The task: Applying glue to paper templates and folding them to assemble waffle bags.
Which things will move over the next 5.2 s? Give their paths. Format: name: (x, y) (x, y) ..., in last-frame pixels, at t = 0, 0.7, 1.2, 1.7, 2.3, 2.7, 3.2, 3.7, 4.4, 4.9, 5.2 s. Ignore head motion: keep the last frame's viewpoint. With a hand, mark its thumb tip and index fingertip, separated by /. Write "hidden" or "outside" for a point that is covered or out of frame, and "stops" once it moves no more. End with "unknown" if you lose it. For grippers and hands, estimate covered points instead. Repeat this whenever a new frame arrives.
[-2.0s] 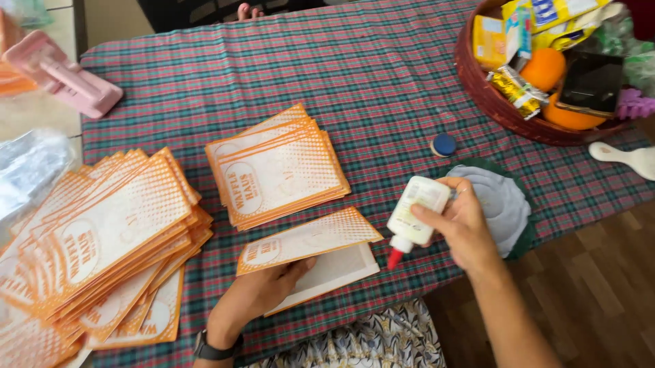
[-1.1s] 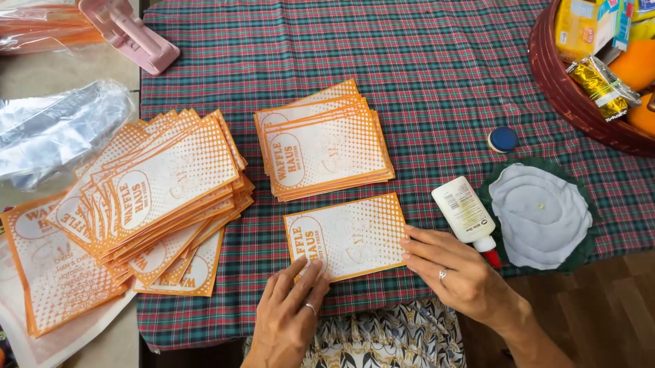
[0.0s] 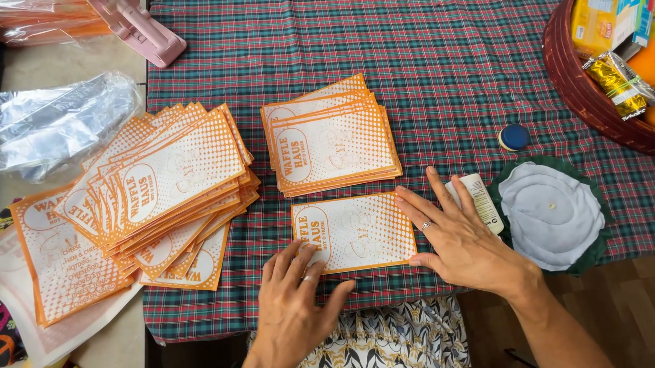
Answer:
white glue bottle with red nozzle: (479, 203) (479, 203) (479, 203) (479, 203) (496, 210) (472, 220) (461, 196) (461, 191) (492, 258) (406, 271) (343, 280)
orange and white paper waffle bag: (353, 232) (351, 234) (356, 268) (168, 172) stops
orange and white paper waffle bag: (335, 146) (335, 146) (331, 145) (350, 239) (359, 234) (358, 238) (354, 235) (356, 233) (356, 234) (353, 233) (358, 231)
left hand: (354, 282)/(324, 267) (306, 230)/(295, 203) (353, 294)/(369, 258) (210, 216)/(188, 174) (365, 274)/(359, 254) (352, 235)/(340, 214) (388, 254)/(376, 218) (394, 279)/(383, 213) (386, 263)/(380, 226) (354, 238)/(359, 235) (349, 237)/(344, 244)
right hand: (415, 262)/(394, 198) (410, 262)/(394, 200) (371, 186)/(352, 149) (390, 278)/(386, 240) (493, 211)/(505, 192) (475, 230)/(498, 207) (457, 204)/(483, 190) (454, 198)/(479, 184) (488, 270)/(509, 246) (403, 282)/(422, 257) (347, 293)/(356, 263)

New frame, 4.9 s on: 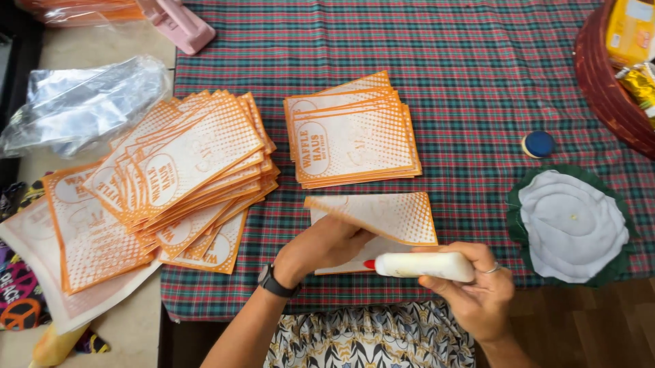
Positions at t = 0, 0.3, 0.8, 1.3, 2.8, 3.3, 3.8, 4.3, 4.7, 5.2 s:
white glue bottle with red nozzle: (425, 266) (361, 270) (516, 226) (482, 227) (494, 216) stops
orange and white paper waffle bag: (370, 227) (375, 225) (374, 237) (372, 234) (369, 227) (370, 229) (372, 228) (373, 231) (357, 286) (214, 160)
orange and white paper waffle bag: (353, 145) (353, 145) (353, 145) (353, 145) (353, 145) (353, 145) (353, 145) (353, 145) (355, 150) (373, 238)
left hand: (371, 232)/(375, 229) (365, 230)/(360, 238) (425, 311)/(414, 321) (401, 264)/(391, 275) (351, 270)/(360, 257) (346, 268)/(348, 257) (369, 230)/(373, 198) (385, 246)/(358, 205) (353, 296)/(363, 272) (293, 201)/(254, 163)
right hand: (419, 278)/(440, 254) (363, 284)/(374, 255) (526, 219)/(549, 193) (477, 230)/(478, 228) (429, 264)/(419, 255) (425, 264)/(414, 199) (429, 266)/(416, 201) (425, 263)/(413, 202) (415, 179)/(386, 159) (443, 260)/(433, 232)

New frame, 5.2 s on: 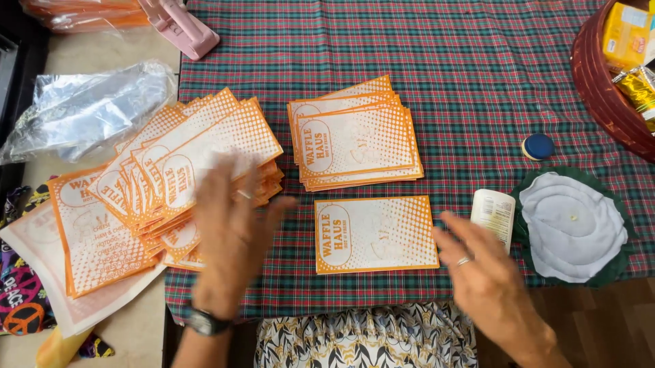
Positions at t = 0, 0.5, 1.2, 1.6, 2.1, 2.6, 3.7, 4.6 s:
white glue bottle with red nozzle: (492, 220) (487, 218) (529, 220) (493, 220) (491, 216) (489, 200) (425, 257) (502, 224)
orange and white paper waffle bag: (376, 234) (374, 229) (377, 227) (375, 220) (374, 221) (374, 225) (376, 218) (376, 224)
left hand: (296, 199)/(258, 161) (371, 255)/(381, 250) (374, 240)/(396, 222) (401, 231)/(384, 248) (402, 261)/(378, 234) (402, 274)/(393, 201) (377, 219)/(383, 216) (369, 291)/(369, 283)
right hand: (445, 256)/(434, 227) (481, 226)/(528, 190) (526, 233)/(562, 208) (481, 232)/(509, 213) (478, 225)/(506, 211) (474, 210)/(504, 194) (414, 272)/(437, 251) (497, 218)/(510, 192)

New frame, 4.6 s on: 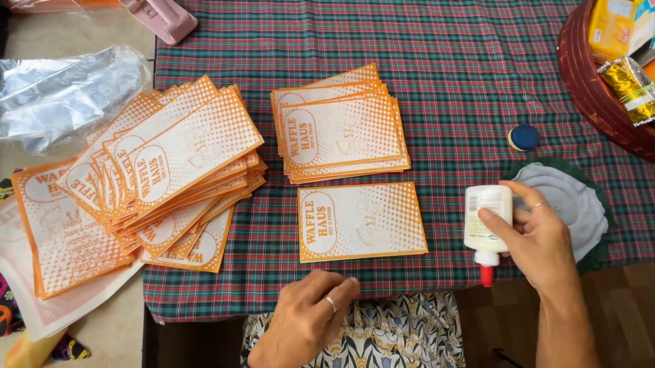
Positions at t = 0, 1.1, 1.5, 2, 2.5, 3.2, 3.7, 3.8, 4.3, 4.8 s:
orange and white paper waffle bag: (361, 222) (360, 216) (361, 217) (361, 215) (369, 214) (206, 193) (193, 151) stops
orange and white paper waffle bag: (341, 131) (341, 131) (341, 131) (341, 131) (341, 131) (356, 216) (352, 233) stops
left hand: (354, 291)/(354, 283) (318, 257)/(332, 240) (347, 244)/(356, 237) (313, 211)/(321, 179) (298, 225)/(303, 196) (156, 222)/(178, 161) (394, 281)/(375, 236) (390, 281)/(374, 240) (389, 267)/(381, 242) (377, 273)/(379, 240)
right hand: (484, 215)/(498, 188) (419, 248)/(403, 244) (415, 251)/(407, 192) (411, 254)/(406, 188) (415, 249)/(410, 193) (427, 251)/(389, 225) (422, 246)/(424, 209) (422, 245)/(421, 213) (450, 240)/(433, 257) (457, 238)/(434, 249)

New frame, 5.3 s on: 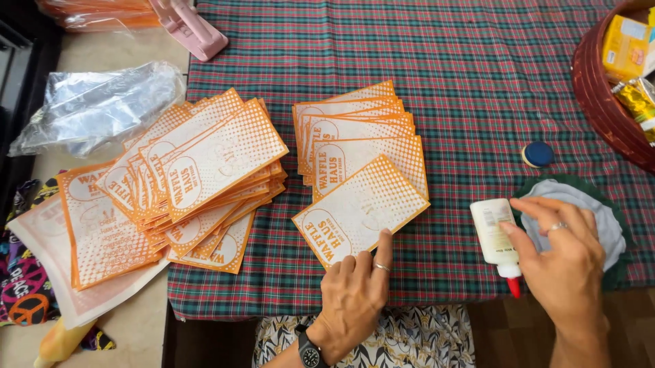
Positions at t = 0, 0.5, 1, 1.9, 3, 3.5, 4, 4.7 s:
white glue bottle with red nozzle: (496, 234) (491, 227) (499, 236) (499, 236) (497, 233) (480, 217) (455, 196) (470, 228)
orange and white paper waffle bag: (360, 213) (361, 216) (360, 219) (360, 228) (361, 233) stops
left hand: (370, 259)/(383, 232) (364, 240)/(361, 231) (352, 259)/(367, 237) (377, 250)/(408, 233) (405, 262)/(399, 218) (403, 271)/(390, 202) (404, 286)/(391, 202) (404, 292)/(391, 200)
right hand: (507, 224)/(517, 202) (463, 232)/(459, 221) (427, 252)/(397, 240) (415, 278)/(420, 277) (484, 241)/(513, 204) (475, 233)/(501, 206) (448, 205)/(473, 192) (464, 241)/(487, 222)

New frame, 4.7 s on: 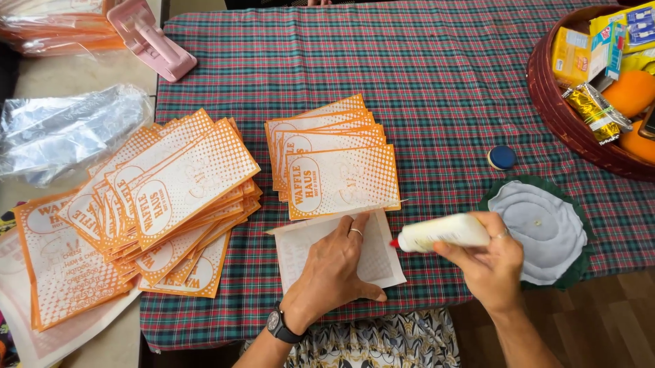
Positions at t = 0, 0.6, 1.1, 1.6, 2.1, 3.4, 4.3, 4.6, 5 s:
white glue bottle with red nozzle: (443, 233) (459, 264) (388, 281) (364, 271) (448, 229) (450, 219) stops
left hand: (384, 302)/(366, 210) (380, 280)/(368, 214) (360, 234)/(371, 219) (352, 231)/(368, 227) (320, 302)/(327, 294) (311, 292)/(313, 272) (393, 253)/(378, 229) (302, 253)/(313, 227) (279, 263)/(284, 227)
right hand: (439, 246)/(459, 225) (457, 278)/(478, 254) (386, 291)/(404, 270) (371, 286)/(388, 252) (455, 229)/(473, 192) (392, 279)/(386, 266) (400, 266)/(377, 214) (395, 272)/(378, 212) (394, 276)/(377, 212)

